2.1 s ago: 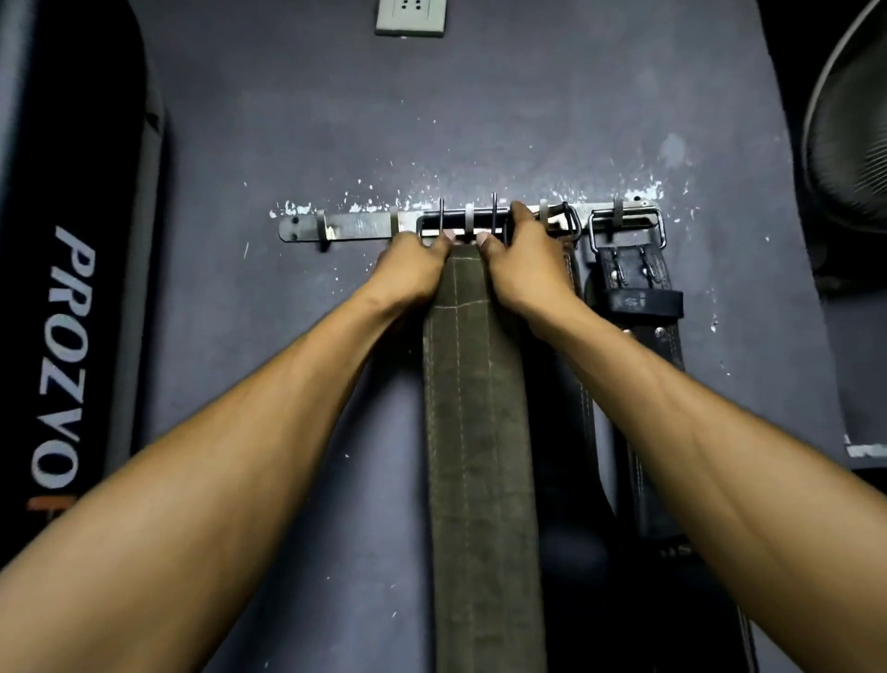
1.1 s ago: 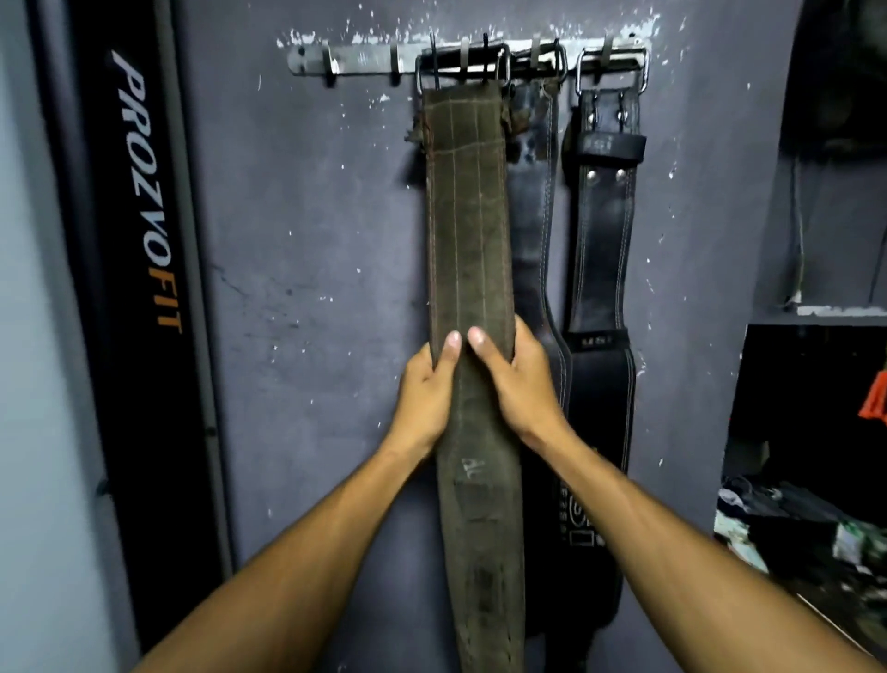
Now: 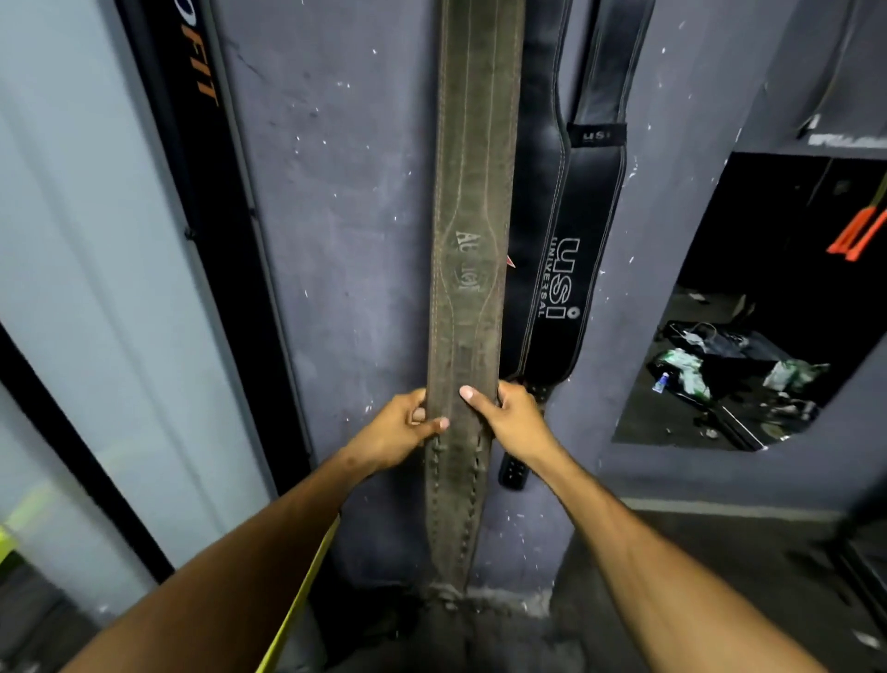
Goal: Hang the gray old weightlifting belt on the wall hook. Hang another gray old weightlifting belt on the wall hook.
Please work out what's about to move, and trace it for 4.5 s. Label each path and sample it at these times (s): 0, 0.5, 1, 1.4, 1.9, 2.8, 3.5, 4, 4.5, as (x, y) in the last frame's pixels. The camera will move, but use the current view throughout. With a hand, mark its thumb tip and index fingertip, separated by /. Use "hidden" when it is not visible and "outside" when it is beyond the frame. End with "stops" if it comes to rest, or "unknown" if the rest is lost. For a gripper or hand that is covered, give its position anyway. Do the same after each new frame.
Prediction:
gray-olive weightlifting belt: (470, 250) (448, 398) stops
worn gray-olive weightlifting belt with loose loop: hidden hidden hidden outside outside outside (418, 538) (458, 458) (407, 442)
left hand: (449, 418)/(456, 399) (425, 462)/(415, 449) (406, 522)/(399, 518) (380, 583)/(372, 588) outside outside (379, 534)/(408, 549) (432, 441)/(431, 419) (383, 332)/(410, 358)
right hand: (462, 387)/(455, 385) (487, 458)/(493, 474) (447, 485)/(450, 496) (416, 532)/(423, 546) (383, 648)/(381, 648) outside (423, 532)/(420, 516) (481, 387)/(440, 413) (412, 425)/(404, 417)

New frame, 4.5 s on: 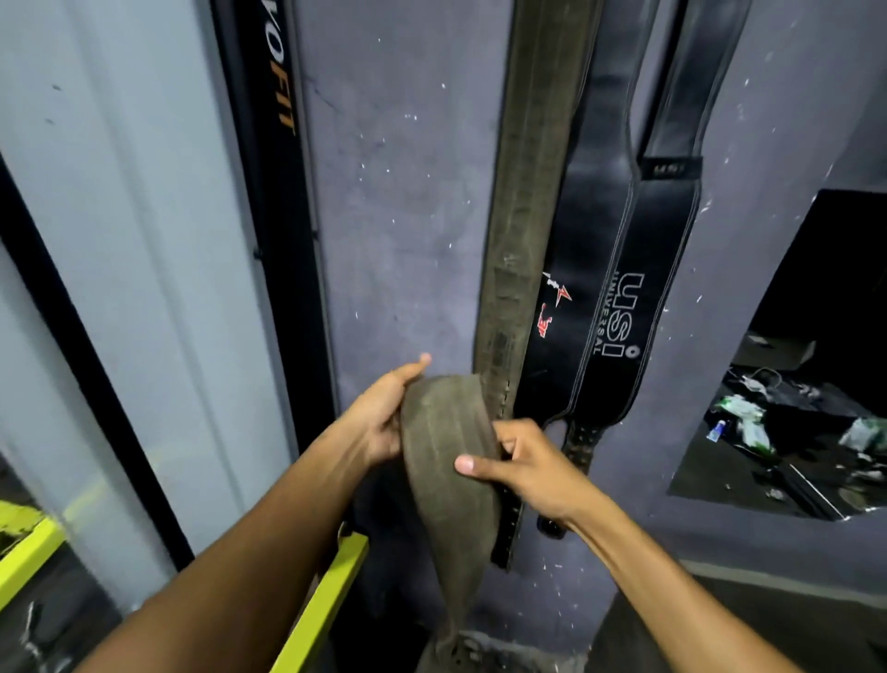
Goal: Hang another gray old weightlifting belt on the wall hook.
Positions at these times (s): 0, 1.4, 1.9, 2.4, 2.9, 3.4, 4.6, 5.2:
worn gray-olive weightlifting belt with loose loop: (453, 479) (527, 410) (573, 412) (597, 394) (588, 449) (594, 447) (533, 428) (529, 299)
left hand: (435, 360)/(460, 389) (521, 245)/(533, 236) (572, 339)/(578, 334) (560, 511)/(564, 496) (572, 250)/(594, 255) (592, 182)/(583, 166) (554, 199)/(543, 183) (501, 83)/(478, 49)
right hand: (460, 461)/(452, 452) (564, 179)/(574, 193) (617, 156)/(636, 128) (700, 91)/(710, 78) (633, 209)/(648, 190) (585, 367)/(585, 352) (586, 205)/(593, 195) (543, 57)/(563, 19)

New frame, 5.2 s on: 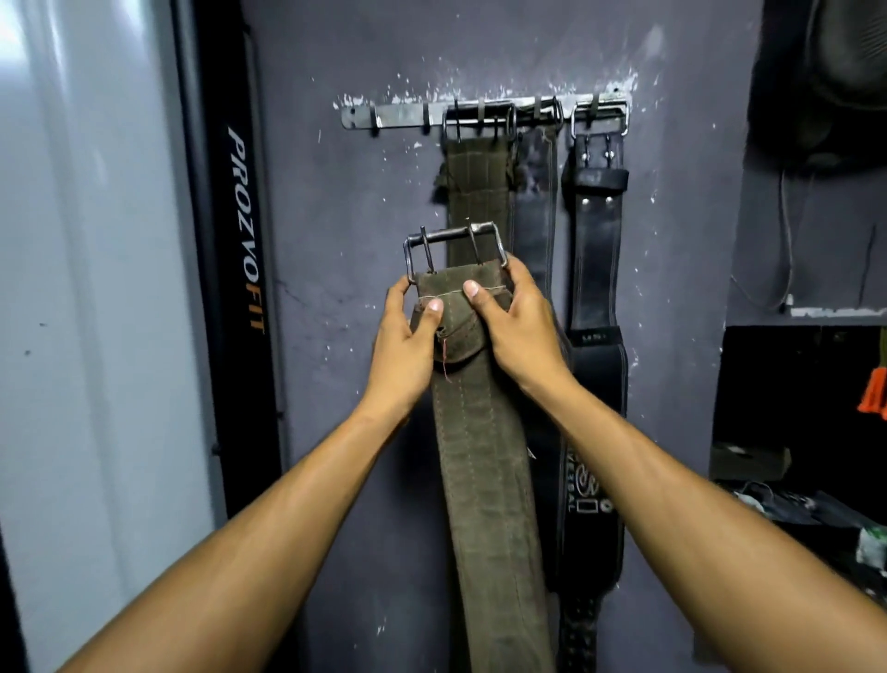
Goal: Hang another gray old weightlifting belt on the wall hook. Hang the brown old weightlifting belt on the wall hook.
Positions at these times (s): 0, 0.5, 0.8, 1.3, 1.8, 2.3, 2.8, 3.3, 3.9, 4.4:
worn gray-olive weightlifting belt with loose loop: (488, 479) (440, 346) (426, 314) (451, 298) (454, 306) (452, 338) (432, 374) (427, 414) (445, 438) (455, 533)
left hand: (438, 300)/(418, 273) (417, 170)/(392, 147) (399, 143)/(376, 119) (405, 150)/(391, 125) (402, 195)/(415, 207) (421, 311)/(438, 318) (411, 373)/(426, 373) (411, 489)/(426, 485) (412, 648)/(422, 630) outside
right hand: (469, 281)/(481, 253) (446, 160)/(481, 120) (424, 133)/(454, 108) (422, 129)/(446, 103) (432, 194)/(442, 184) (439, 289)/(433, 299) (428, 355)/(418, 355) (423, 478)/(415, 472) (428, 615)/(424, 604) outside

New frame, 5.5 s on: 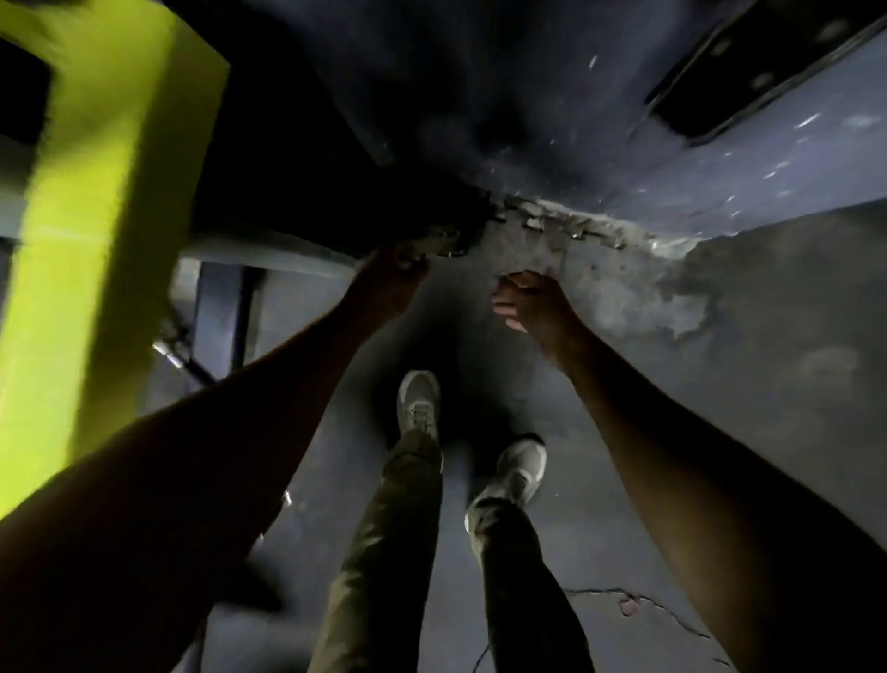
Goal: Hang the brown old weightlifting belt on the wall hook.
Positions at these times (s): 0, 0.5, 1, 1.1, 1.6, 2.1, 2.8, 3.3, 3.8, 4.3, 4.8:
brown weightlifting belt: (432, 243) (451, 265) (463, 281) (475, 306) (629, 312) hidden hidden hidden hidden hidden hidden
right hand: (497, 288)/(491, 295) (453, 257)/(442, 266) (483, 259)/(476, 265) (493, 277)/(489, 279) (719, 325)/(669, 318) unknown

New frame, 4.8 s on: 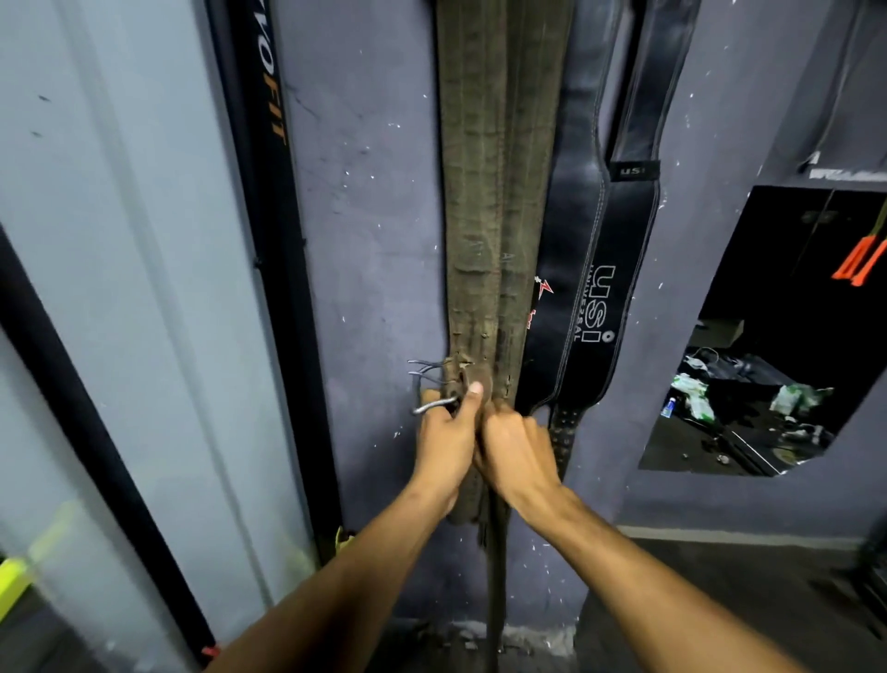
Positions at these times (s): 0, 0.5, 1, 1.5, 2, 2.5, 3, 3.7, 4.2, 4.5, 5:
brown weightlifting belt: (488, 486) (522, 502) (546, 490) (576, 435) (579, 364) (582, 329) (579, 382) (551, 345) (555, 343) (573, 361) (529, 278)
left hand: (484, 383)/(477, 386) (506, 358)/(501, 359) (548, 335)/(538, 309) (567, 375)/(573, 379) (560, 424)/(567, 408) (568, 383)/(564, 375) (544, 150)/(551, 158) (532, 81)/(548, 83) (557, 70)/(570, 77) (563, 129)/(561, 118) (489, 66)/(479, 32)
right hand: (476, 430)/(479, 409) (543, 368)/(519, 384) (603, 309)/(600, 303) (610, 185)/(617, 171) (684, 31)/(686, 30) outside (616, 176)/(615, 155) (528, 386)/(526, 375) (531, 434)/(524, 415) (619, 191)/(605, 172) (548, 96)/(573, 47)

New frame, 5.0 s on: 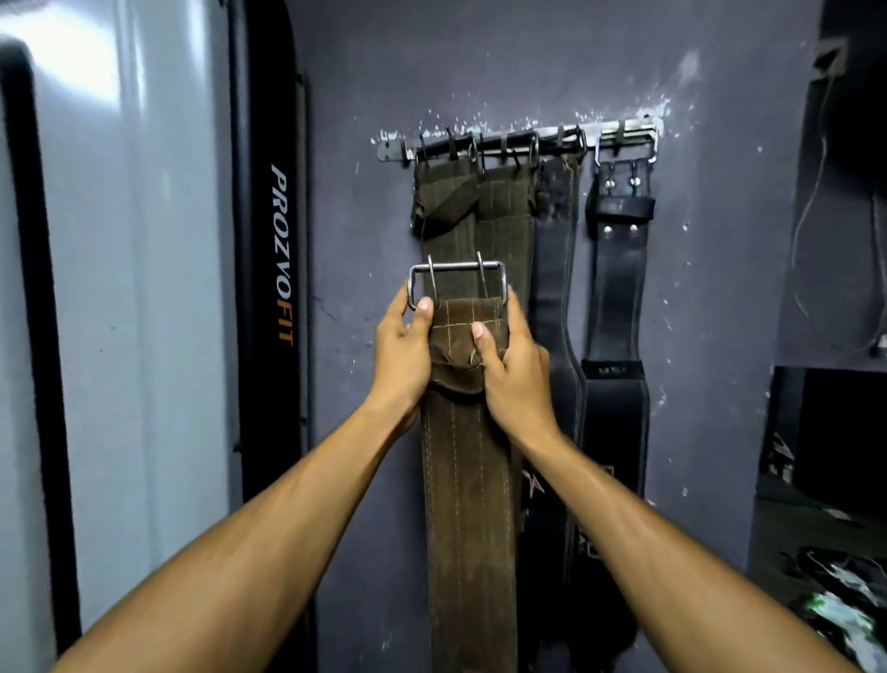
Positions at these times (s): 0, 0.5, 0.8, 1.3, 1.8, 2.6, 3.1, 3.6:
brown weightlifting belt: (468, 493) (402, 338) (390, 305) (407, 313) (390, 346) (396, 385) (400, 425) (413, 442)
left hand: (426, 302)/(423, 277) (366, 171)/(373, 160) (364, 149)/(360, 130) (367, 187)/(366, 181) (379, 266)/(390, 271) (374, 428)/(392, 435) (371, 485)/(389, 498) (377, 550)/(390, 556)
right hand: (477, 324)/(504, 284) (409, 184)/(441, 152) (397, 162)/(428, 132) (394, 198)/(423, 168) (400, 273)/(416, 246) (387, 431)/(383, 434) (384, 491)/(377, 485) (391, 560)/(392, 565)

